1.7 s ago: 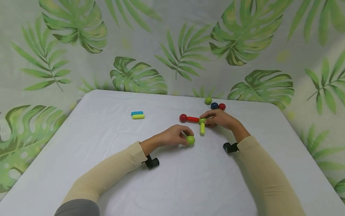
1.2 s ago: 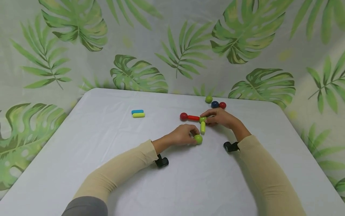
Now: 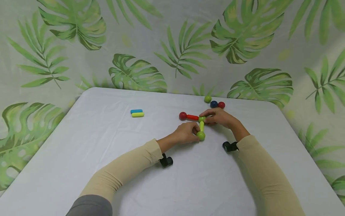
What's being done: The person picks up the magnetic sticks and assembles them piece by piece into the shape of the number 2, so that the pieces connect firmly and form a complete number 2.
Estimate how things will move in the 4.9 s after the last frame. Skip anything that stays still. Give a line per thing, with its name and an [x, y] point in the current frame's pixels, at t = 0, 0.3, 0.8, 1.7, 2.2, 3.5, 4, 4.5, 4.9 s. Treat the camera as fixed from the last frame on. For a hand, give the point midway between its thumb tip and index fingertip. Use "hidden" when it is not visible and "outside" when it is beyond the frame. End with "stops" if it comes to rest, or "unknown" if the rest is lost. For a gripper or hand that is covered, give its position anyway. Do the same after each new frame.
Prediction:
yellow-green magnetic stick: [137, 115] [137, 115] [137, 115] [137, 115] [137, 115] [141, 116] [143, 124] [173, 131] [175, 130]
left hand: [201, 135] [195, 128] [183, 114] [182, 113] [182, 112] [144, 116] [147, 125] [176, 131] [178, 131]
right hand: [204, 119] [204, 118] [201, 116] [204, 121] [198, 129] stops

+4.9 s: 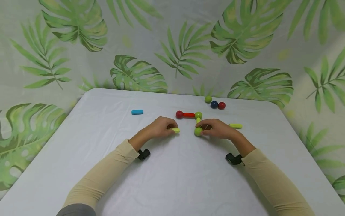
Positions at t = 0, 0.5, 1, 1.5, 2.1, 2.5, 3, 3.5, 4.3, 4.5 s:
yellow-green magnetic stick: [175, 130] [181, 123] [190, 129] [192, 132] stops
left hand: [178, 131] [184, 123] [191, 129] [193, 131] [193, 131] [194, 131] [195, 131] [193, 106] [205, 102] [207, 103]

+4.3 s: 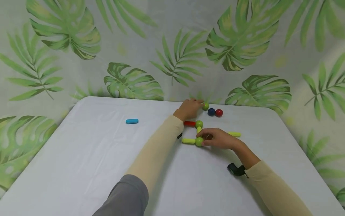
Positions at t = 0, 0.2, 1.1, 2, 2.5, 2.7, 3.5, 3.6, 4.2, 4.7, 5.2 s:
green magnetic ball: [205, 106] [206, 106] [194, 111] [171, 125] [160, 142] [161, 143] [166, 141] [168, 140] [174, 140] stops
left hand: [202, 108] [204, 110] [198, 111] [176, 125] [164, 141] [164, 142] [170, 139] [171, 139] [178, 139] stops

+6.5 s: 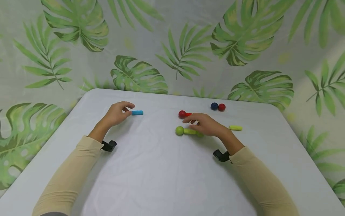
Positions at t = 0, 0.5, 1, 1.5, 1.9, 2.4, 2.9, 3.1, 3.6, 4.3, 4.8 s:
light blue magnetic stick: [137, 113] [137, 113] [140, 114] [146, 129] [164, 143] [171, 143] [174, 142] [175, 141] [176, 139] stops
left hand: [136, 109] [140, 111] [143, 113] [150, 128] [167, 141] [173, 141] [177, 139] [178, 139] stops
right hand: [189, 125] [180, 130] [180, 130] [180, 130] [180, 129] [181, 129] stops

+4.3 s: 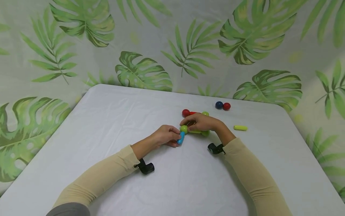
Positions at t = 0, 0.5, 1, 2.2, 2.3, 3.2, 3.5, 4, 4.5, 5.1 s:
yellow-green magnetic stick: [195, 132] [195, 132] [195, 132] [192, 128] stops
left hand: [184, 136] [184, 137] [181, 134] [185, 127] [185, 127] stops
right hand: [186, 128] [187, 127] [212, 123] [203, 125] [203, 124] [219, 114] [230, 105] [229, 106] stops

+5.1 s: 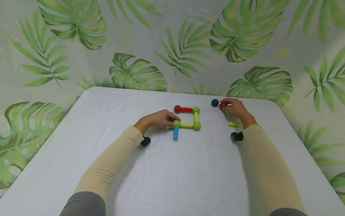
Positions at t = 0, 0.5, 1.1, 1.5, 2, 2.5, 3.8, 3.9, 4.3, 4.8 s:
red magnetic ball: [223, 106] [226, 110] [207, 144] [193, 149] [181, 153] [179, 147] [176, 143] stops
left hand: [179, 123] [179, 123] [179, 123] [179, 123] [179, 123] [179, 123] [179, 123] [179, 123] [179, 122] [168, 132]
right hand: [223, 105] [226, 111] [208, 144] [194, 149] [182, 154] [182, 147] [181, 141] [181, 141] [183, 141] [218, 146]

